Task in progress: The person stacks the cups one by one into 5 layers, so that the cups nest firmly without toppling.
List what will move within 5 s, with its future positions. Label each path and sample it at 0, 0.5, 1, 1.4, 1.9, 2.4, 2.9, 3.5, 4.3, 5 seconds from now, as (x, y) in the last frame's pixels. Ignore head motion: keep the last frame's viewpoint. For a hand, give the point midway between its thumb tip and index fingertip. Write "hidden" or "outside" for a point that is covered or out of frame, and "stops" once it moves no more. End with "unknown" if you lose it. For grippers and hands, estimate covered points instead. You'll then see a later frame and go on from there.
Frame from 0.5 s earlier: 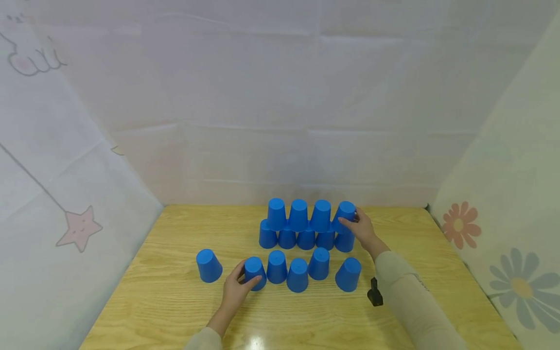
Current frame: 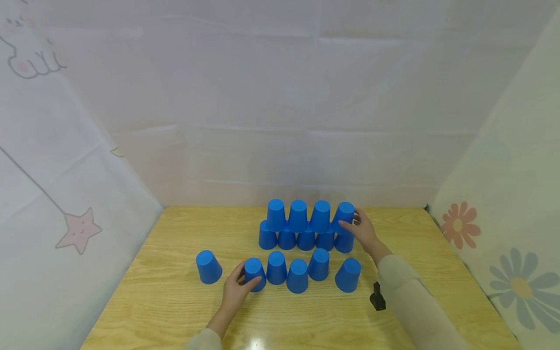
blue plastic cup: (255, 274) (252, 275) (250, 271) (248, 258) (244, 237) (251, 219) (266, 203) (288, 196) (307, 192) (312, 194)
left hand: (248, 268) (247, 269) (243, 265) (240, 251) (237, 231) (243, 211) (259, 195) (280, 188) (300, 183) (305, 184)
right hand: (340, 215) (348, 223) (353, 237) (351, 252) (346, 263) (341, 270) (338, 270) unknown

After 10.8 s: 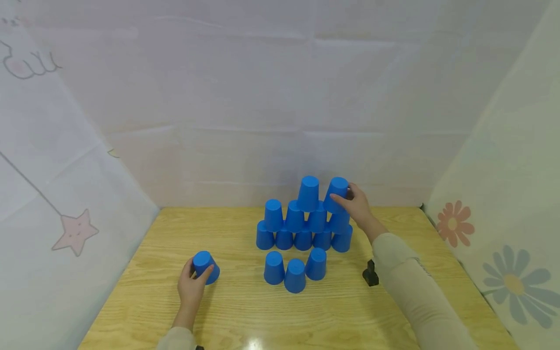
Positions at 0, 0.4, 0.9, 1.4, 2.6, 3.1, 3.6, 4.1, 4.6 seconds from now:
blue plastic cup: (206, 266) (205, 267) (205, 267) (206, 262) (216, 226) (226, 211) (234, 199) (251, 194) (270, 192)
right hand: (329, 189) (328, 189) (328, 189) (333, 190) (348, 205) (349, 221) (336, 236) (325, 247) (317, 254)

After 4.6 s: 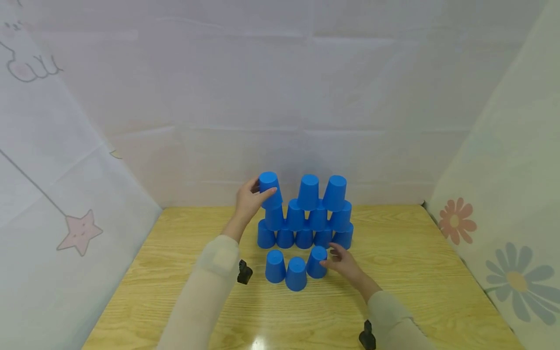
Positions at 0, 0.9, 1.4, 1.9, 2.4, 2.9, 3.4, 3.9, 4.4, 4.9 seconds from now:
blue plastic cup: (270, 191) (284, 191) stops
blue plastic cup: (317, 262) (317, 261) (317, 261) (320, 262) (321, 261) (323, 260) (328, 255) (334, 248) (336, 236) (338, 217)
left hand: (262, 182) (277, 182) (277, 182) (276, 183) (273, 184) (264, 186) (257, 197) (254, 214) (257, 235) (265, 250)
right hand: (318, 252) (310, 254) (309, 255) (312, 255) (314, 253) (316, 251) (321, 247) (328, 239) (329, 228) (332, 207)

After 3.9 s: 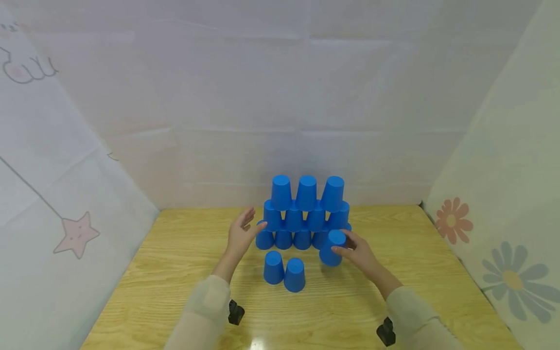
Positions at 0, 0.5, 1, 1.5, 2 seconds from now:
blue plastic cup: (333, 248) (334, 237) (336, 218) (337, 202) (335, 189)
left hand: (252, 215) (255, 236) (264, 251) (265, 256) (266, 259)
right hand: (326, 240) (327, 228) (330, 208) (332, 191) (330, 176)

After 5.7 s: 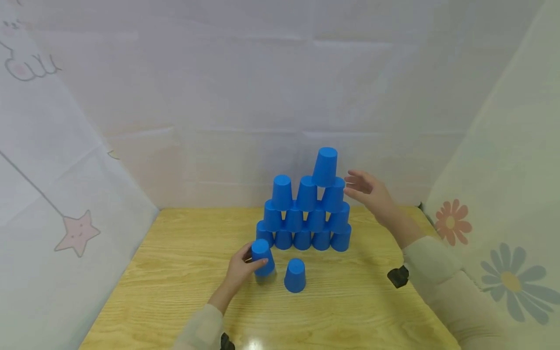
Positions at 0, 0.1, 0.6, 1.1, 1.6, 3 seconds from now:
blue plastic cup: hidden (262, 256) (260, 244) (264, 234) (268, 217) (278, 167)

